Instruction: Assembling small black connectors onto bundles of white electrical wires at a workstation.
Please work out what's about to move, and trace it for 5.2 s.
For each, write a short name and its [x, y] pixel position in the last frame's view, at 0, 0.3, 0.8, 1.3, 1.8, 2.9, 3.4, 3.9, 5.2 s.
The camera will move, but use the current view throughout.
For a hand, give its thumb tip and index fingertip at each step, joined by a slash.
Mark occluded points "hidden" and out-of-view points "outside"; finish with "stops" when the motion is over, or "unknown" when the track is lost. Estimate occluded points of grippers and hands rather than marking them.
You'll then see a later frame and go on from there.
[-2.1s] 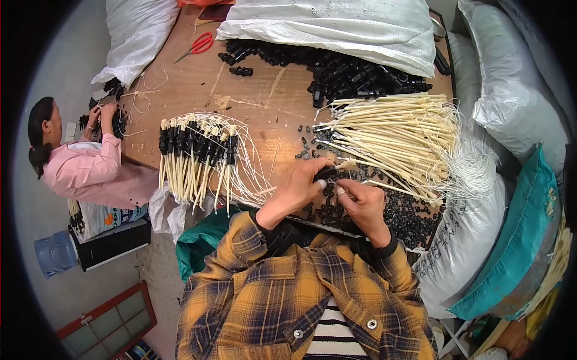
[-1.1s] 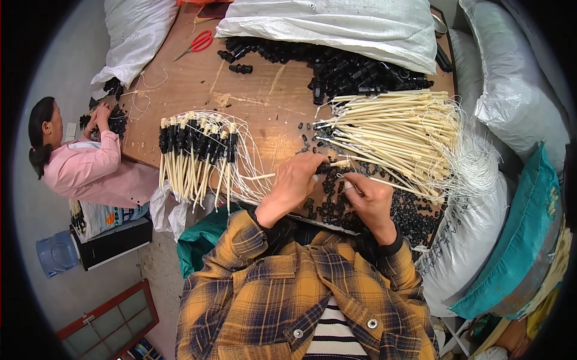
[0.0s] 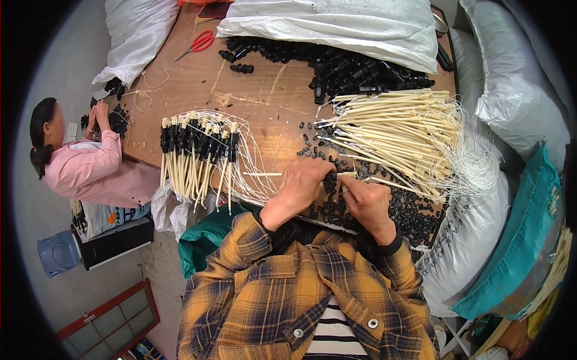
cream plastic rod with white cord: [300, 175] [302, 175] [303, 188] [301, 191] [321, 177] [323, 180] [307, 185] [285, 184] [229, 164]
black tubular connector: [330, 177] [332, 178] [336, 179] [340, 179] [344, 180] [346, 183] [333, 179] [325, 178] [236, 148]
cream plastic rod with white cord: [403, 187] [403, 187] [403, 187] [403, 187] hidden hidden hidden hidden [364, 160]
left hand: [315, 178]/[330, 167] [319, 179]/[336, 164] [325, 182]/[325, 180] [322, 188]/[321, 189] [313, 163]/[321, 148] [330, 186]/[341, 172] [327, 184]/[335, 169] [316, 181]/[318, 177] [296, 139]/[302, 123]
right hand: [346, 190]/[341, 177] [340, 187]/[339, 176] [337, 187]/[333, 174] [330, 194]/[327, 188] [352, 173]/[349, 175] [364, 181]/[356, 173] [352, 186]/[341, 172] [327, 182]/[334, 175] [390, 175]/[392, 171]

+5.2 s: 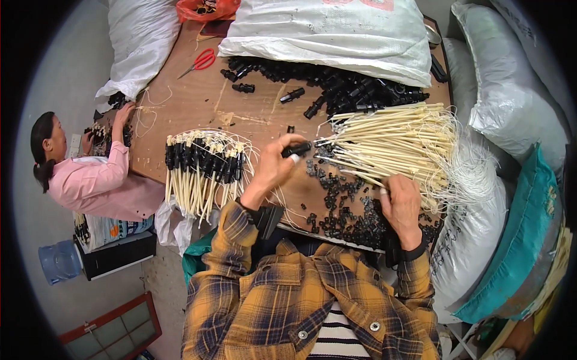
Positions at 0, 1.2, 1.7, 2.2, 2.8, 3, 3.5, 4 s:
cream plastic rod with white cord: [362, 176] [329, 181] [310, 191] [305, 195] [306, 204] [308, 211] [317, 200] [312, 191]
black tubular connector: [296, 149] hidden [318, 185] [330, 194] [334, 197] [335, 198] [339, 200] [332, 190]
left hand: [297, 157]/[303, 142] [323, 186]/[321, 181] [319, 197]/[323, 186] [313, 197]/[327, 184] [322, 202]/[324, 199] [320, 212]/[326, 210] [302, 179]/[307, 175] [328, 189]/[331, 176]
right hand: [388, 189]/[390, 185] [374, 198]/[373, 196] [335, 205]/[333, 194] [340, 197]/[339, 191] [332, 210]/[327, 200] [330, 214]/[325, 207] [346, 192]/[346, 193] [339, 192]/[337, 193]

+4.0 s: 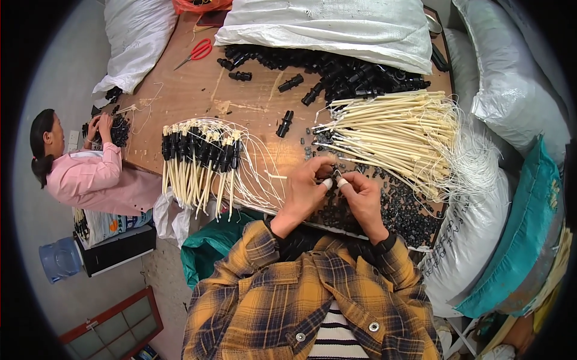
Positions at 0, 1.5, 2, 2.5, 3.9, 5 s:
cream plastic rod with white cord: [311, 178] [224, 166] hidden hidden hidden hidden
black tubular connector: [332, 178] [232, 148] [242, 159] stops
cream plastic rod with white cord: hidden hidden [351, 157] [341, 178] [301, 179] [317, 182]
black tubular connector: [285, 123] [285, 123] [297, 136] [297, 157] [329, 178] [317, 182]
left hand: [327, 177]/[331, 163] [233, 149]/[220, 126] [290, 135]/[295, 124] [290, 156]/[304, 151] [316, 182]/[331, 170] [325, 185]/[325, 176]
right hand: [339, 180]/[337, 181] [339, 190]/[342, 179] [386, 174]/[386, 171] [368, 195]/[367, 189] [338, 186]/[337, 179] [338, 189]/[335, 182]

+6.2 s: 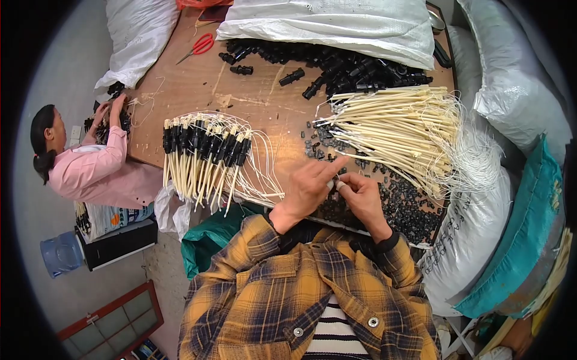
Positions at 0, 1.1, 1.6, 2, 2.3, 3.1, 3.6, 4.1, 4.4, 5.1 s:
cream plastic rod with white cord: [320, 186] [309, 181] [289, 181] [224, 161] hidden hidden hidden hidden hidden hidden
black tubular connector: [335, 183] [332, 178] [329, 175] [232, 143] hidden hidden hidden hidden hidden hidden
cream plastic rod with white cord: hidden hidden hidden hidden [368, 168] [339, 169] [348, 175] [293, 160] [304, 163] [308, 167]
black tubular connector: [314, 87] [314, 87] [314, 87] [314, 87] [312, 85] [310, 148] [309, 159] [299, 152] [313, 156] [323, 164]
left hand: [328, 179]/[344, 160] [327, 186]/[336, 170] [316, 179]/[320, 168] [236, 139]/[227, 120] [307, 100]/[316, 89] [303, 152]/[314, 140] [313, 154]/[321, 157] [303, 158]/[308, 148] [319, 165]/[322, 157] [312, 170]/[324, 158]
right hand: [338, 182]/[336, 184] [350, 188]/[343, 175] [330, 177]/[334, 166] [333, 191]/[332, 176] [395, 171]/[397, 170] [351, 181]/[345, 169] [364, 190]/[371, 158] [369, 187]/[364, 179] [343, 180]/[345, 171] [350, 178]/[350, 171]

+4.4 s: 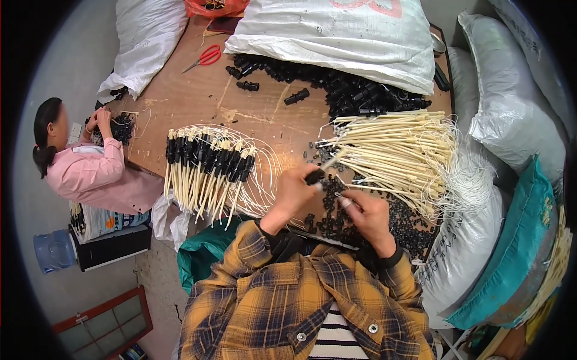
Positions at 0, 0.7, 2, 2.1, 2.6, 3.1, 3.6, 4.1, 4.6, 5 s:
cream plastic rod with white cord: [305, 183] [309, 187] [322, 199] [322, 198] [317, 203] [319, 198] [330, 193] [322, 193] [326, 201] [306, 201]
black tubular connector: [315, 176] [324, 184] [328, 198] [328, 196] [336, 197] [343, 198] [339, 192] [336, 190] [334, 199] [331, 200]
left hand: [320, 185]/[323, 177] [312, 190]/[324, 178] [319, 203]/[334, 190] [321, 200]/[334, 187] [321, 200]/[323, 200] [298, 158]/[303, 151] [334, 195]/[340, 185] [334, 192]/[341, 177] [331, 204]/[336, 194] [327, 201]/[331, 193]
right hand: [342, 201]/[344, 192] [349, 198]/[349, 192] [335, 206]/[334, 198] [336, 204]/[336, 196] [332, 211]/[328, 205] [351, 194]/[348, 195] [343, 194]/[344, 191] [350, 198]/[347, 193] [353, 212]/[341, 196] [338, 204]/[338, 193]

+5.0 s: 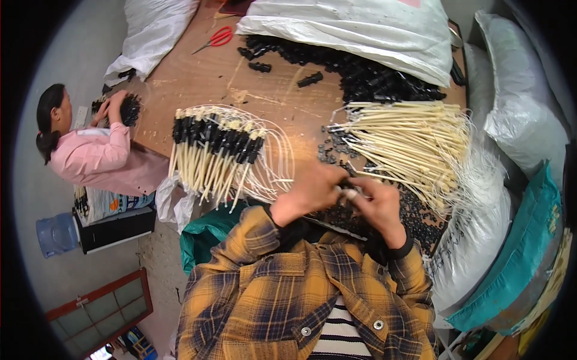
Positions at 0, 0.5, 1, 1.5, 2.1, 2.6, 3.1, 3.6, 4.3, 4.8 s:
cream plastic rod with white cord: [317, 185] [215, 156] hidden hidden hidden hidden hidden hidden hidden hidden
black tubular connector: [344, 186] [226, 135] hidden hidden hidden hidden hidden hidden hidden hidden
cream plastic rod with white cord: hidden hidden [377, 184] [371, 170] [362, 182] [308, 159] [319, 171] [310, 171] [319, 190] [323, 189]
black tubular connector: [310, 79] [310, 79] [313, 83] [314, 143] [335, 172] [315, 153] [330, 164] [336, 172] [345, 183] [351, 190]
left hand: [339, 188]/[344, 180] [234, 137]/[228, 124] [315, 95]/[313, 89] [311, 154]/[322, 140] [331, 177]/[338, 163] [321, 161]/[324, 153] [338, 174]/[341, 168] [319, 174]/[334, 163] [333, 191]/[335, 189] [315, 153]/[320, 147]
right hand: [351, 190]/[351, 180] [348, 182]/[353, 173] [407, 187]/[409, 181] [376, 178]/[372, 162] [380, 183]/[380, 170] [365, 183]/[372, 176] [343, 191]/[349, 180] [353, 180]/[353, 174] [341, 194]/[339, 184] [361, 184]/[359, 185]

